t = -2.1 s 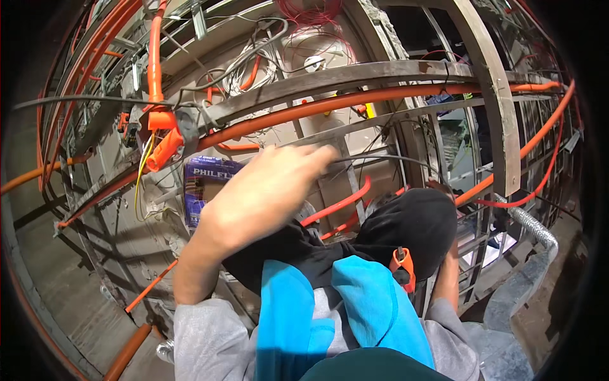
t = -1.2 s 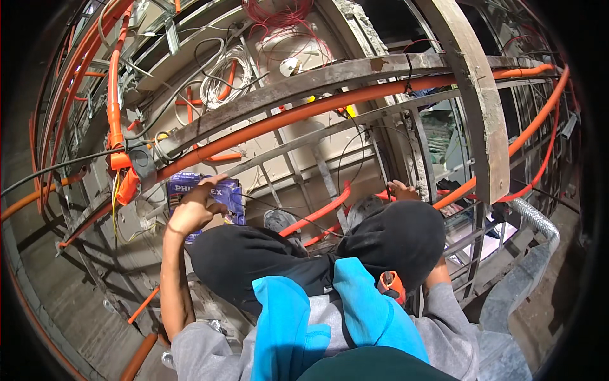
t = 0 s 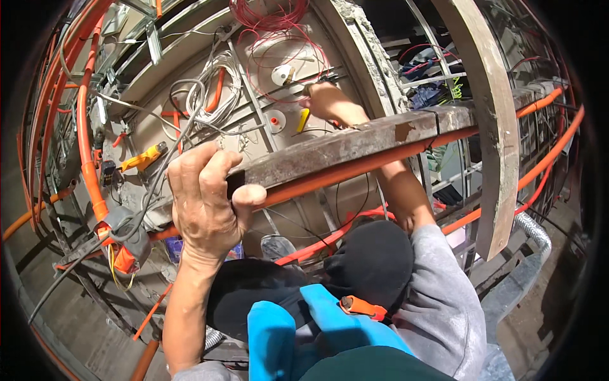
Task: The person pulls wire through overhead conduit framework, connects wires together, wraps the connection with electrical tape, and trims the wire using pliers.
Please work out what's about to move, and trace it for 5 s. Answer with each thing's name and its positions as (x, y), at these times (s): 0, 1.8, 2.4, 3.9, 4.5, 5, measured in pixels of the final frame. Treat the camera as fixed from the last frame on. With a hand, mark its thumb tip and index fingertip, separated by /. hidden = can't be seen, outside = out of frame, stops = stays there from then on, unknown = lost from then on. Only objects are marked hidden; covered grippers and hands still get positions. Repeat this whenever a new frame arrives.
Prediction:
red wire: (276, 43) (278, 29) (467, 235) (131, 170) (203, 139) (214, 171)
left hand: (266, 183)/(231, 151) (253, 171)/(224, 146) (285, 202)/(265, 166) unknown
right hand: (301, 103)/(310, 98) (331, 202)/(320, 197) outside (357, 201)/(362, 203) (394, 173)/(368, 169) (366, 188)/(347, 175)

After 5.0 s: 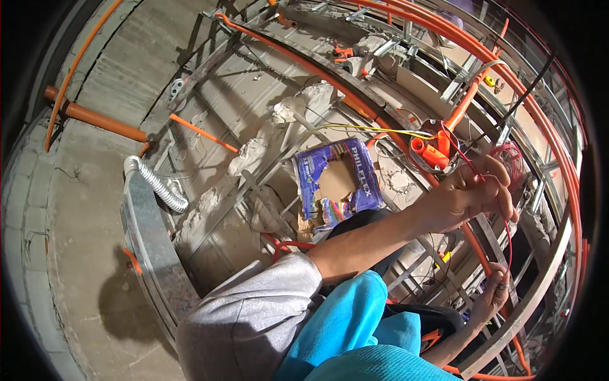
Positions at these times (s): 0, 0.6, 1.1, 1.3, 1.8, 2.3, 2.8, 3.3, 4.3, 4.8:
red wire: (504, 219) (494, 213) (492, 195) (493, 198) (514, 213) (489, 201) (463, 246) (439, 286) (381, 239) (403, 243)
left hand: (495, 184)/(504, 179) (501, 203)/(505, 204) (500, 204)/(504, 204) (499, 197)/(502, 198) (496, 181)/(501, 180) (481, 184)/(492, 175) (467, 189)/(493, 174) (467, 250)/(478, 257) (294, 150)/(308, 141) (393, 224)/(405, 210)
right hand: (501, 272)/(493, 266) (488, 266)/(482, 265) (486, 267)/(482, 268) (485, 268)/(482, 270) (506, 277)/(497, 276) (492, 256)/(488, 249) (457, 287)/(464, 270) (461, 282)/(455, 274) (446, 226)/(444, 223) (447, 227)/(444, 225)

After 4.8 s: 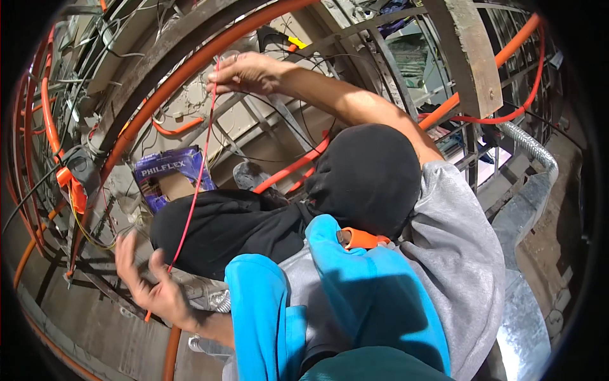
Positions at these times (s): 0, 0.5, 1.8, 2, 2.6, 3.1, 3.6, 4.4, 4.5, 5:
red wire: (198, 186) (185, 177) (165, 121) stops
thin black wire: (252, 160) (252, 160) (563, 179) (572, 224) (580, 183) hidden hidden hidden hidden hidden
left hand: (150, 248)/(133, 234) (183, 217)/(178, 218) (196, 169)/(170, 143) (221, 162)/(190, 117) unknown
right hand: (212, 75)/(212, 77) (237, 119)/(247, 96) unknown

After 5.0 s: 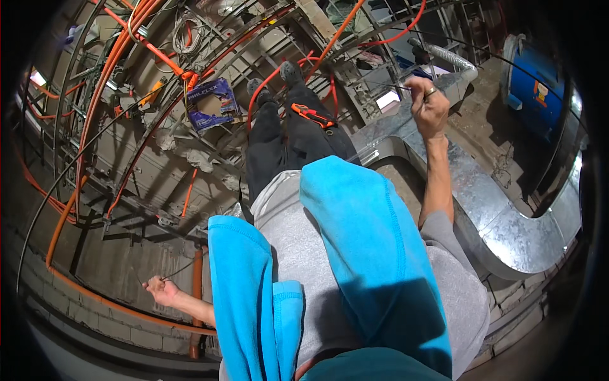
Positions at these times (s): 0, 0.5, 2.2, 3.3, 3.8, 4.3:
thin black wire: (357, 152) (361, 180) (307, 274) (503, 240) (488, 139) hidden
left hand: (147, 285)/(145, 284) (115, 268)/(115, 265) (137, 257)/(137, 255) (194, 246)/(194, 244) (194, 221)/(194, 218) (172, 243)/(167, 235)
right hand: (414, 83)/(411, 83) (402, 150)/(403, 150) unknown

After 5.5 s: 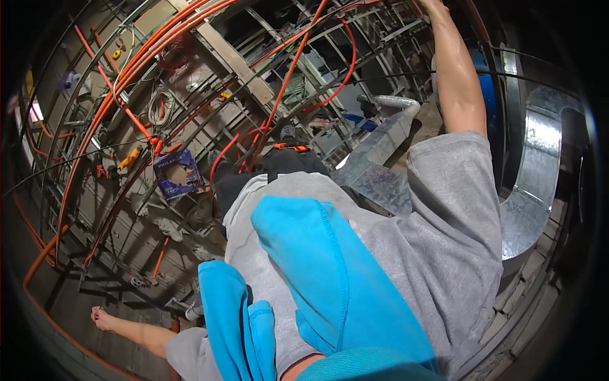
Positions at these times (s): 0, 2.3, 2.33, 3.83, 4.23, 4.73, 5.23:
thin black wire: (247, 162) (260, 218) (230, 186) (271, 81) (251, 155) (295, 150) (301, 167)
left hand: (93, 316)/(97, 316) (116, 307)/(115, 308) (113, 312)/(113, 313) (260, 107)/(267, 108) (181, 194)/(182, 192) (129, 320)/(129, 311) (135, 362)/(132, 357)
right hand: outside (437, 0)/outside (431, 7)/(427, 4) (287, 62)/(285, 61) (337, 103)/(332, 105) (352, 110)/(350, 111) (364, 111)/(363, 110)

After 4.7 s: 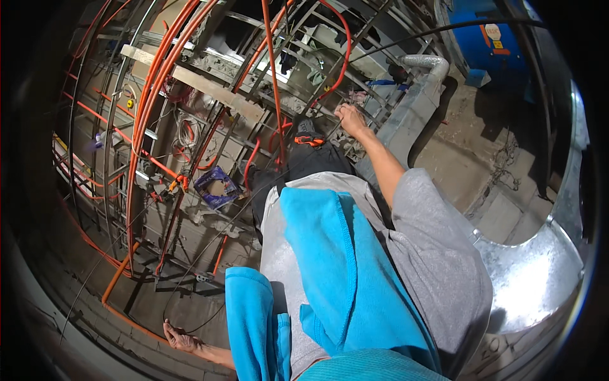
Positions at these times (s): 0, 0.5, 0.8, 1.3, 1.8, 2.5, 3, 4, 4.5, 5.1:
thin black wire: (252, 200) (270, 206) (261, 199) (242, 211) (274, 195) (349, 139) (301, 51) (304, 70) (317, 35) (318, 8)
left hand: (162, 325)/(163, 320) (173, 345)/(173, 342) (161, 334)/(162, 330) (148, 309)/(150, 307) (157, 287)/(159, 283) (212, 234)/(212, 238) (228, 118)/(220, 113) (300, 80)/(307, 82) (313, 46)/(316, 49) (315, 15)/(316, 16)
right hand: (338, 110)/(338, 111) (360, 101)/(360, 99) (380, 117)/(379, 112) (375, 140)/(378, 139) (370, 136)/(367, 123) (383, 74)/(383, 62) (328, 44)/(330, 35) (306, 59)/(307, 55) (321, 19)/(320, 15) outside

